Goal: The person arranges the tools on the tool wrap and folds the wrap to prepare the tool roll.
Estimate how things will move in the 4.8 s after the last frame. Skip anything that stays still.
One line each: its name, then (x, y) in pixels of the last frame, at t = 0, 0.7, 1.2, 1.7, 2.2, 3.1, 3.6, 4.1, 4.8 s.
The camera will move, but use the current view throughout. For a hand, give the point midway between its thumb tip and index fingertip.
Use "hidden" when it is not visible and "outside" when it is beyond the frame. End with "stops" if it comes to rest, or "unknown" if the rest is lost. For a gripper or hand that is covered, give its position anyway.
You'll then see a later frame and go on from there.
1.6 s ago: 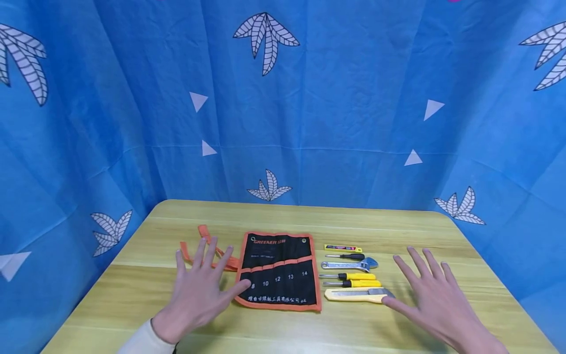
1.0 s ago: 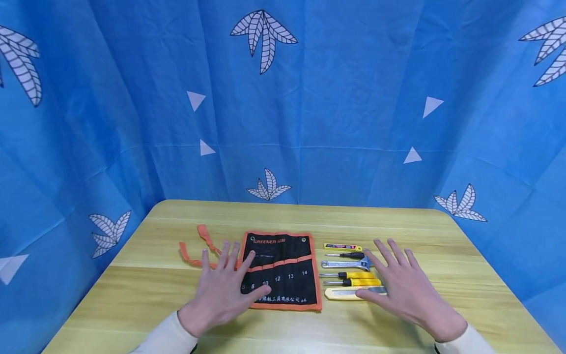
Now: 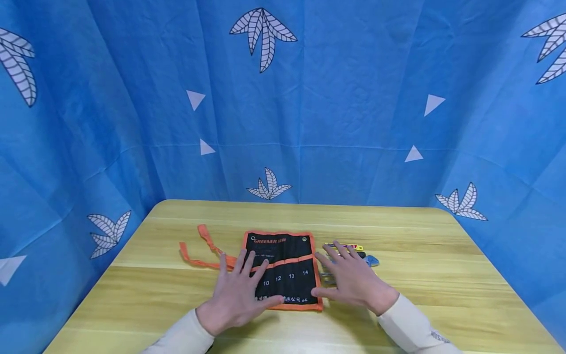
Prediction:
black tool wrap with orange trim: (280, 269) (280, 269) (277, 269) (270, 267) (266, 267) stops
left hand: (277, 276) (275, 283) (271, 280) (264, 273) (261, 270) (257, 270) (261, 272) (264, 281) (261, 282)
right hand: (315, 269) (297, 268) (295, 270) (291, 274) (288, 278) (283, 283) (281, 269) (277, 268) (276, 276)

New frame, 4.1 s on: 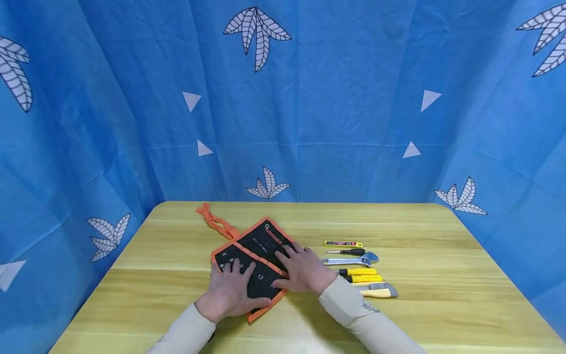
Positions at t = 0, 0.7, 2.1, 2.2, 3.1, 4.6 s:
black tool wrap with orange trim: (262, 266) (261, 267) (270, 271) stops
right hand: (276, 267) (276, 275) (283, 289) (284, 288) (356, 282) (383, 295)

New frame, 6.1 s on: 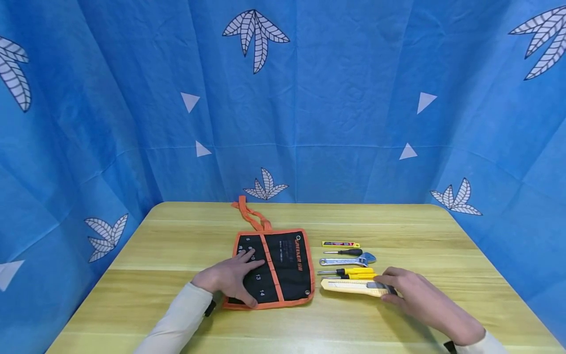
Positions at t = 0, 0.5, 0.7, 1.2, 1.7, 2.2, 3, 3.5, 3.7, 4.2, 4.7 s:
pale yellow utility knife: (356, 287) (344, 282) (337, 279) (325, 284) (318, 286) (316, 288) (309, 290) (306, 289) (304, 289) (301, 290) (298, 290)
right hand: (377, 290) (361, 282) (355, 279) (342, 282) (336, 284) (333, 286) (327, 288) (323, 290) (322, 289) (316, 289) (312, 291)

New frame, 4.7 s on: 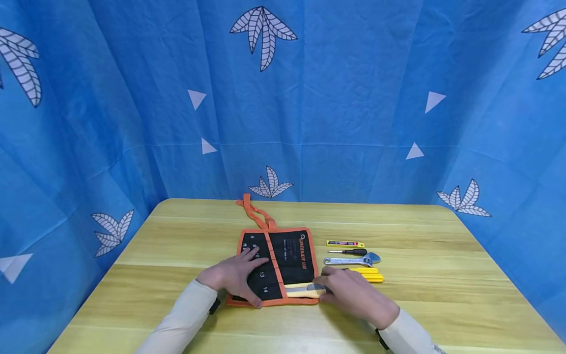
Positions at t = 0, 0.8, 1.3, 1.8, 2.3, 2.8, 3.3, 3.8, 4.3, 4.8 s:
right hand: (316, 291) (310, 290) (306, 291) (302, 291) (300, 293) (297, 293) (293, 293) (289, 292) (295, 292) (301, 288)

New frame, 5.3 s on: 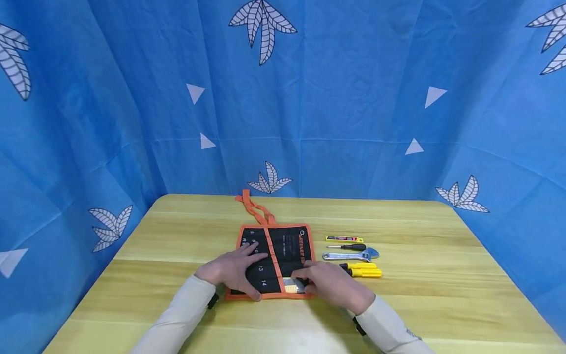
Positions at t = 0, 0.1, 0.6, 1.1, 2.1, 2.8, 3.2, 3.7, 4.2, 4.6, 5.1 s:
right hand: (298, 283) (298, 283) (296, 283) (296, 282) (334, 267) (370, 276) (371, 278) (373, 281) (373, 279) (370, 277) (365, 271)

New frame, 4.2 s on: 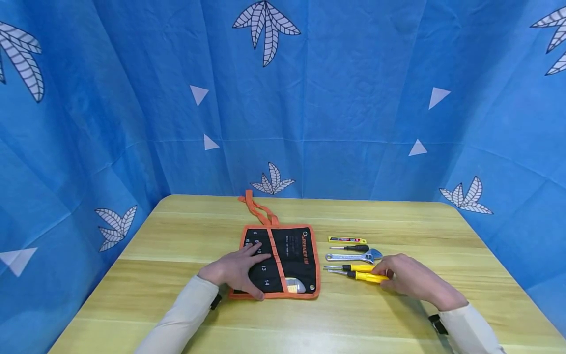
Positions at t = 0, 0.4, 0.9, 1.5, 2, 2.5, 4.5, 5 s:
yellow-handled flathead screwdriver: (357, 275) (353, 275) (350, 269) (335, 266) (322, 268) (317, 270) (296, 273) (292, 272)
right hand: (376, 280) (374, 278) (369, 272) (353, 267) (340, 267) (333, 267) (310, 269) (306, 270)

